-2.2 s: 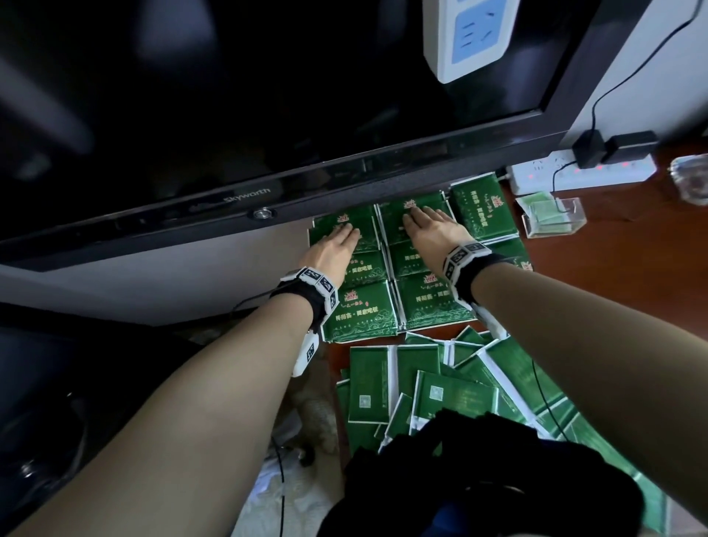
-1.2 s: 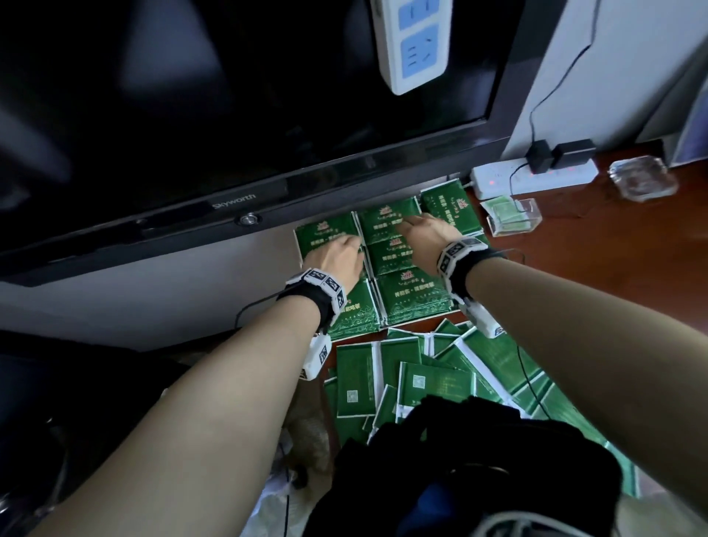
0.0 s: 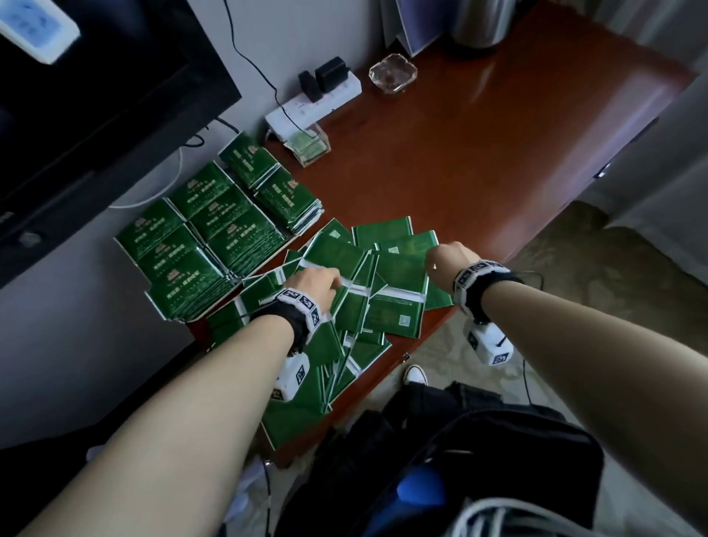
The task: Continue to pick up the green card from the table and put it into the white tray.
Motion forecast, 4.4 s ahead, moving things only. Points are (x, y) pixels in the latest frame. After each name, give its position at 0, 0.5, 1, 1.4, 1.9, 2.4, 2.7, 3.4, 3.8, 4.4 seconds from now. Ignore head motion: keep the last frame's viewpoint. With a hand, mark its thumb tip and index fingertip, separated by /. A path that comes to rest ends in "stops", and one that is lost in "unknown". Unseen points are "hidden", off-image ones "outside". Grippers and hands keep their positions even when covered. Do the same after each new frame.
green folding card: (332, 257) (344, 266) (346, 272) (346, 273) (411, 213) (441, 205) (478, 227) (460, 235) (326, 228) (179, 271)
green folding card: (398, 292) (399, 294) (399, 295) (406, 280) (478, 198) (496, 173) (515, 196) (512, 192) (386, 182) (227, 219)
left hand: (330, 286)/(337, 284) (338, 286)/(344, 243) (333, 285)/(340, 240) (348, 264)/(349, 244) (410, 194)/(400, 185) (481, 219)/(436, 191) (523, 249)/(470, 213) (471, 244)/(450, 237) (338, 246)/(297, 226) (184, 290)/(164, 280)
right hand: (443, 267)/(436, 274) (393, 293)/(404, 249) (391, 291)/(402, 254) (411, 264)/(420, 249) (481, 177)/(482, 171) (504, 202)/(482, 164) (517, 233)/(500, 187) (528, 181)/(523, 188) (398, 163)/(393, 166) (249, 206)/(237, 209)

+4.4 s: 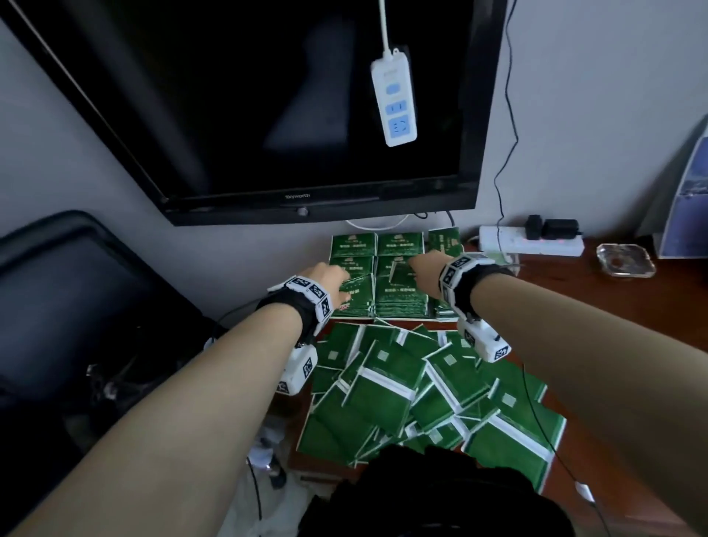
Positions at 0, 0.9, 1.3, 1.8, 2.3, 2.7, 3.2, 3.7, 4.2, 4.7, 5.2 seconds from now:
green folding card: (352, 281) (351, 261) (356, 264) (358, 267) (359, 267) (358, 264) (349, 264) stops
green folding card: (405, 273) (385, 260) (387, 264) (391, 266) (393, 268) (391, 265) (400, 264) stops
green folding card: (385, 385) (385, 385) (385, 385) (385, 385) (385, 385) (385, 385) (385, 385) (392, 385) (388, 387) (401, 382) (519, 416)
green folding card: (448, 383) (448, 383) (448, 383) (448, 383) (448, 383) (448, 383) (448, 383) (446, 385) (443, 387) (471, 393) (609, 428)
left hand: (348, 294)/(342, 280) (332, 267)/(336, 261) (333, 267)/(350, 252) (352, 276)/(354, 259) (353, 276)/(354, 259) (354, 270)/(357, 258) (400, 312)/(411, 308) (395, 375)/(402, 349) (389, 376)/(397, 351) (410, 366)/(412, 347) (523, 397)/(508, 372)
right hand: (424, 276)/(415, 272) (405, 260)/(397, 252) (402, 266)/(391, 248) (404, 278)/(390, 259) (407, 280)/(388, 262) (410, 280)/(390, 264) (479, 327)/(472, 327) (459, 376)/(475, 369) (443, 386)/(473, 364) (498, 384)/(501, 378) (634, 406)/(622, 400)

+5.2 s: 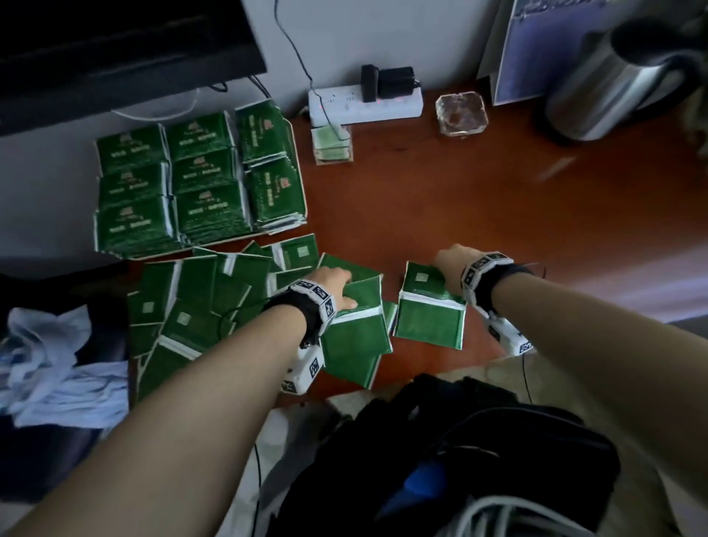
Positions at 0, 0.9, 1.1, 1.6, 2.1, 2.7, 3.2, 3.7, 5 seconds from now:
green folding card: (355, 318) (422, 363) (428, 374) (430, 338) (297, 257) (114, 240) (120, 222) (131, 221) (130, 221)
green folding card: (431, 304) (481, 345) (486, 356) (482, 312) (367, 245) (198, 232) (173, 211) (199, 208) (209, 206)
left hand: (356, 300)/(346, 275) (430, 399)/(443, 347) (423, 394)/(447, 355) (430, 356)/(413, 349) (292, 287)/(271, 247) (83, 256)/(94, 232) (86, 245)/(113, 222) (127, 250)/(138, 212) (163, 269)/(183, 254)
right hand: (451, 280)/(443, 276) (476, 384)/(478, 325) (501, 374)/(481, 335) (508, 317)/(500, 314) (382, 242)/(382, 231) (217, 230)/(216, 220) (206, 213)/(191, 204) (230, 223)/(192, 196) (256, 252)/(245, 222)

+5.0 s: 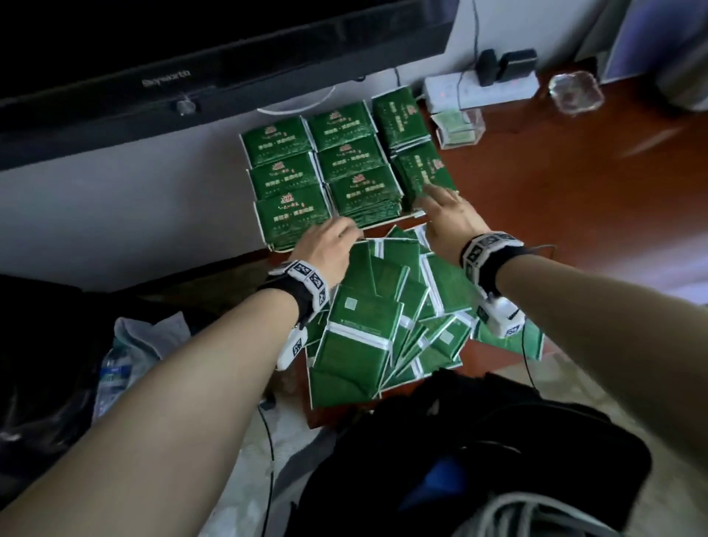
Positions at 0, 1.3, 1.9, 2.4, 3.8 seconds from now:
green folding card: (358, 337) (363, 339) (464, 300) (558, 284) (596, 264)
green folding card: (514, 332) (503, 308) (542, 305) (618, 254) (622, 221)
left hand: (338, 253)/(354, 238) (371, 324)/(368, 300) (462, 281)/(448, 262) (546, 264)/(532, 252) (575, 271)/(560, 242)
right hand: (434, 229)/(414, 202) (500, 288)/(518, 258) (561, 275)/(555, 266) (637, 240)/(619, 236) (667, 226)/(659, 205)

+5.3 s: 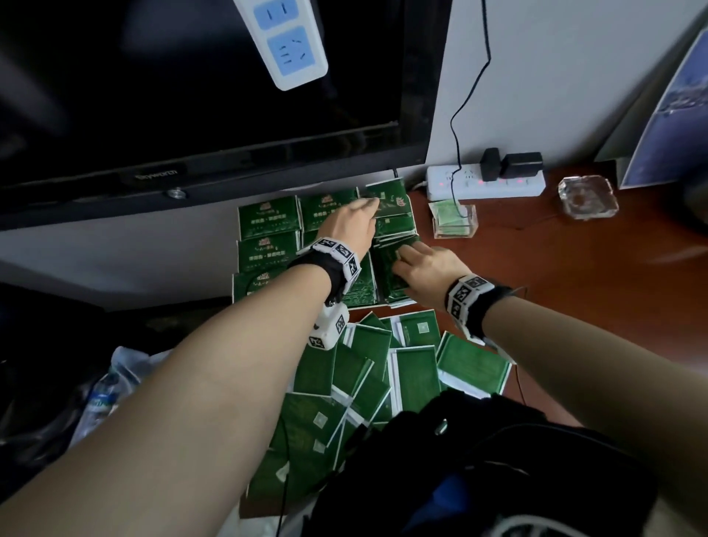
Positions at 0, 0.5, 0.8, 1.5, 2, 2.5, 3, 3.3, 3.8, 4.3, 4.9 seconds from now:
green folding card: (412, 380) (412, 380) (412, 380) (412, 380) (412, 380) (412, 380) (422, 394) (418, 386) (417, 392) (444, 381) (540, 352)
green folding card: (470, 369) (470, 369) (470, 369) (470, 369) (470, 369) (470, 369) (466, 383) (464, 384) (459, 381) (522, 373) (635, 360)
left hand: (370, 215)/(377, 194) (372, 232)/(380, 211) (370, 235)/(378, 212) (381, 235)/(384, 206) (387, 248)/(386, 225) (405, 359)/(410, 335) (442, 390)/(441, 373) (411, 396)/(440, 366) (410, 394)/(426, 369) (462, 365)/(456, 339) (560, 334)/(532, 316)
right hand: (416, 300)/(408, 280) (417, 245)/(421, 235) (407, 229)/(414, 199) (408, 226)/(408, 198) (438, 248)/(432, 228) (490, 357)/(479, 344) (475, 376)/(488, 353) (469, 374)/(488, 337) (467, 376)/(482, 349) (543, 367)/(549, 352) (676, 339)/(658, 334)

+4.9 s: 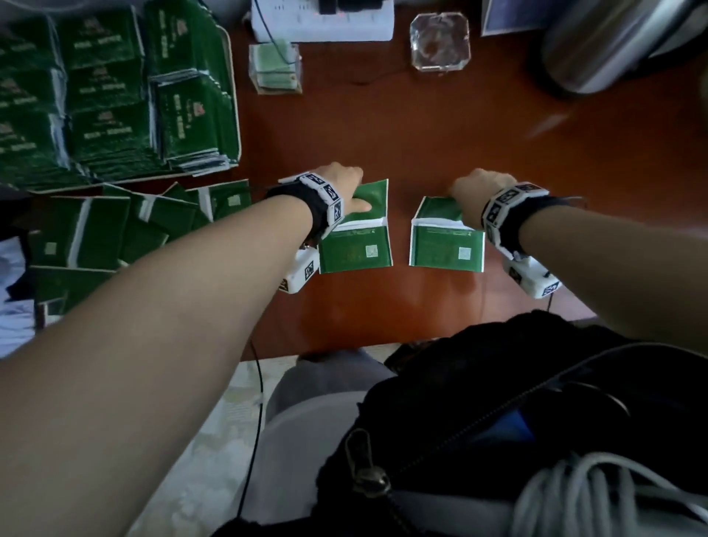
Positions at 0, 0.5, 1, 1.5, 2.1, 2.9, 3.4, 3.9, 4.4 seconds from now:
green folding card: (356, 226) (398, 242) (424, 312) (451, 342) (405, 298) (101, 310) (24, 264) outside outside
green folding card: (448, 234) (458, 224) (484, 288) (488, 314) (441, 244) (172, 250) (113, 211) (61, 90) (98, 38)
left hand: (369, 205)/(350, 187) (443, 283)/(408, 226) (431, 358)/(447, 303) (443, 376)/(464, 331) (413, 331)/(398, 311) (44, 359)/(47, 314) outside outside outside
right hand: (476, 208)/(466, 204) (480, 260)/(466, 200) (483, 342)/(485, 280) (532, 335)/(501, 309) (506, 262)/(500, 268) (159, 293)/(175, 270) (83, 234)/(105, 231) (47, 107)/(24, 81) (87, 62)/(48, 19)

